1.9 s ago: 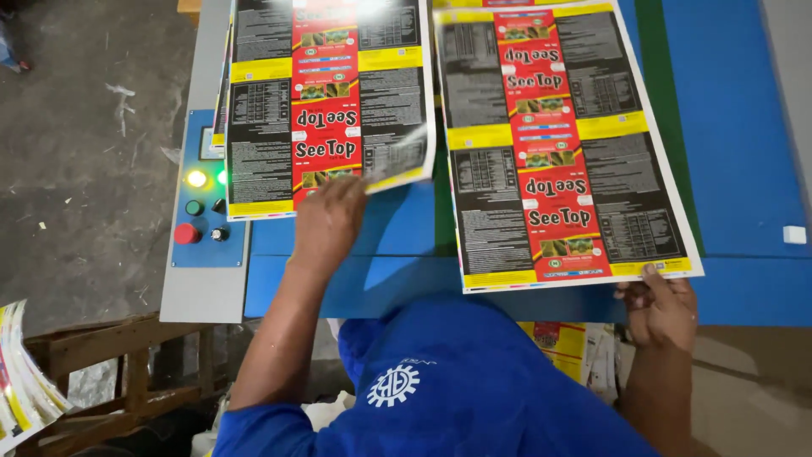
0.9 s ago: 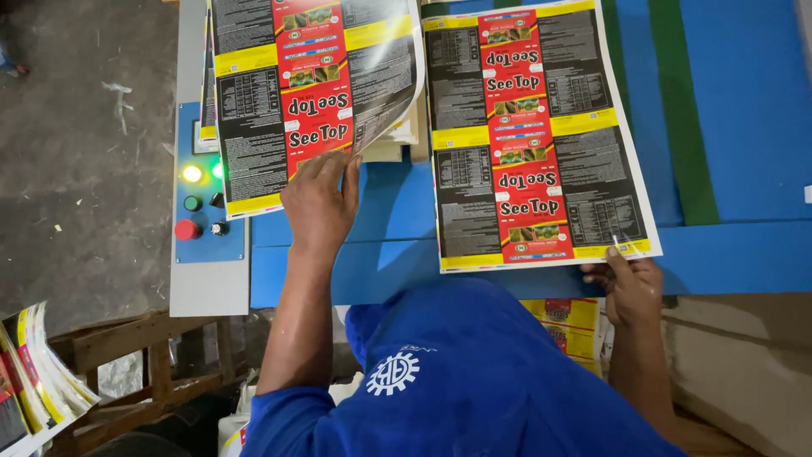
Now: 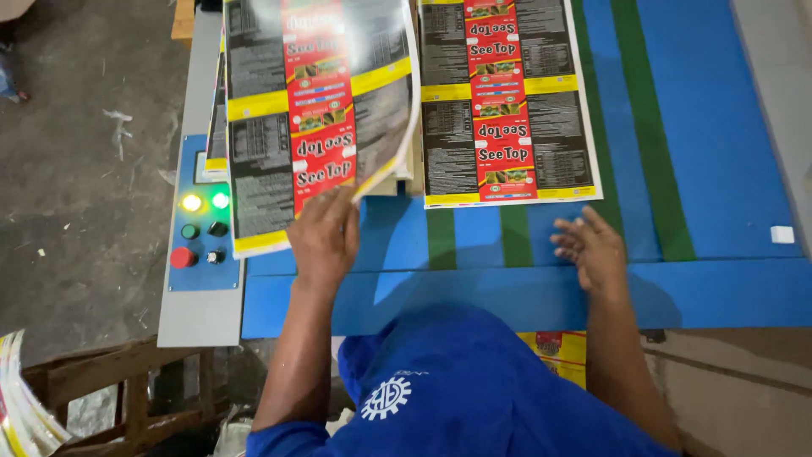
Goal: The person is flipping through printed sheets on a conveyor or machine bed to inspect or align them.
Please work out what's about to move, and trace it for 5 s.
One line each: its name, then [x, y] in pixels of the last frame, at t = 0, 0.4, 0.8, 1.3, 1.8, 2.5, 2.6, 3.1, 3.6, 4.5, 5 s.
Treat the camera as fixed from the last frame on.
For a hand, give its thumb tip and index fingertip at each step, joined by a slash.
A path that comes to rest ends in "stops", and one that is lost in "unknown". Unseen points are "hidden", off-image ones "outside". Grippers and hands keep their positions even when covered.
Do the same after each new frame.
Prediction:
printed See Top sheet: [320, 94] [380, 126] [429, 121] [514, 140] [515, 168] [512, 137] [507, 126] [506, 75] stops
printed See Top sheet: hidden [315, 86] [315, 86] [315, 86] [315, 86] [315, 86] [316, 67] [310, 40] [319, 8] [469, 134] [518, 168]
left hand: [353, 202]/[351, 185] [464, 252]/[465, 230] outside/[590, 414] [496, 288]/[529, 247] [510, 203]/[519, 181] [361, 161]/[346, 137] [362, 161]/[347, 138] [338, 155]/[337, 157] [301, 125]/[299, 127] [383, 187]/[381, 171] [355, 172]/[346, 152]
right hand: [578, 222]/[581, 208] [500, 248]/[489, 235] [559, 227]/[555, 222] [634, 267]/[632, 261] [630, 276]/[623, 273] [597, 238]/[594, 231] [593, 223]/[587, 219] [590, 220]/[596, 202] [567, 246]/[568, 226] [585, 245]/[581, 238] [620, 270]/[614, 263]

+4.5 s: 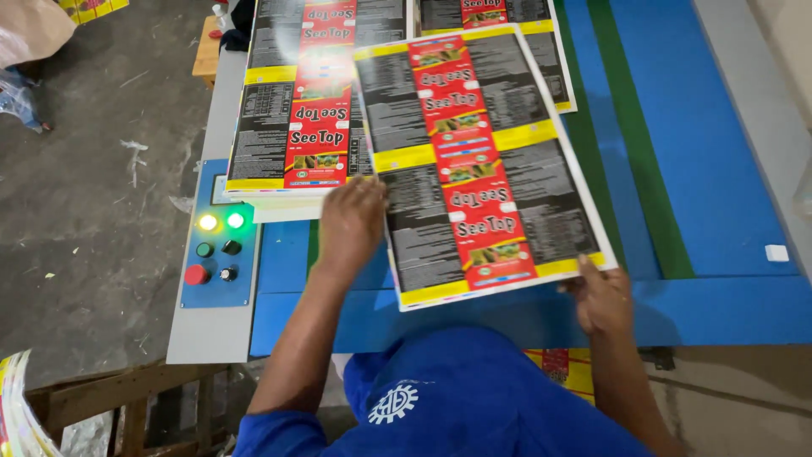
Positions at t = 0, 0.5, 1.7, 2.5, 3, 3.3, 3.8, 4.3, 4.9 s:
printed See Top sheet: [464, 146] [512, 181] [486, 34] [486, 34] [486, 34] [486, 34] hidden hidden hidden
printed See Top sheet: [322, 74] [322, 74] [298, 61] [438, 129] [512, 151] [514, 169] [501, 149] [498, 110] [493, 63]
left hand: [383, 201]/[382, 185] [357, 186]/[349, 168] [345, 176]/[344, 164] [425, 219]/[421, 197] [371, 197]/[343, 160] [350, 181]/[346, 173] [351, 194]/[346, 180] [352, 192]/[343, 191] [343, 182]/[345, 178]
right hand: [580, 258]/[577, 252] [616, 283]/[611, 277] [579, 237]/[578, 225] [567, 247]/[566, 234] [620, 270]/[619, 258] [621, 278]/[619, 269] [598, 258]/[595, 255] [588, 200]/[579, 202] [548, 246]/[545, 229]

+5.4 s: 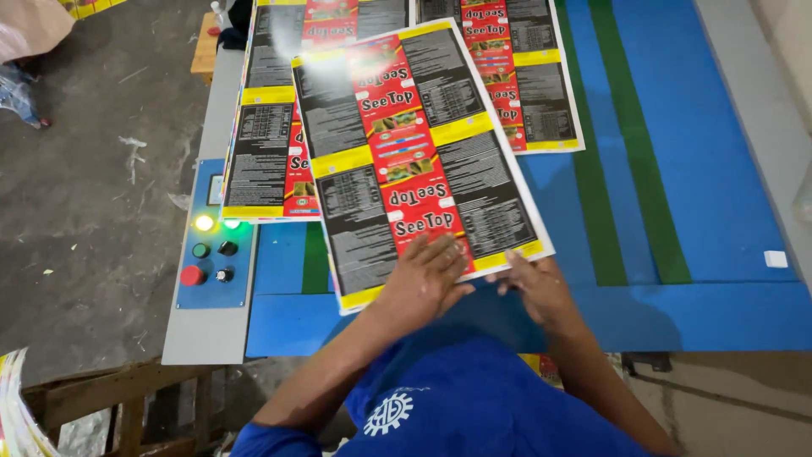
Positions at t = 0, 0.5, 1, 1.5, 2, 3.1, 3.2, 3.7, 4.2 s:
printed See Top sheet: [402, 145] [504, 144] [509, 162] [504, 129] [467, 54] [467, 54] [467, 54] [467, 54] hidden
printed See Top sheet: [285, 95] [285, 95] [285, 95] [329, 81] [334, 78] [482, 150] [505, 158] [522, 184] [511, 160]
left hand: [468, 291]/[463, 259] [341, 208]/[329, 182] [341, 200]/[330, 168] [335, 187]/[331, 193] [313, 184]/[310, 188] [350, 221]/[343, 201] [288, 225]/[276, 212] [214, 267]/[206, 266] [289, 220]/[282, 208]
right hand: [507, 254]/[499, 248] [606, 271]/[601, 265] [605, 282]/[599, 277] [584, 231]/[579, 229] [585, 260]/[587, 243] [590, 269]/[586, 268] [606, 278]/[603, 274] [616, 296]/[612, 289] [590, 259]/[585, 256]

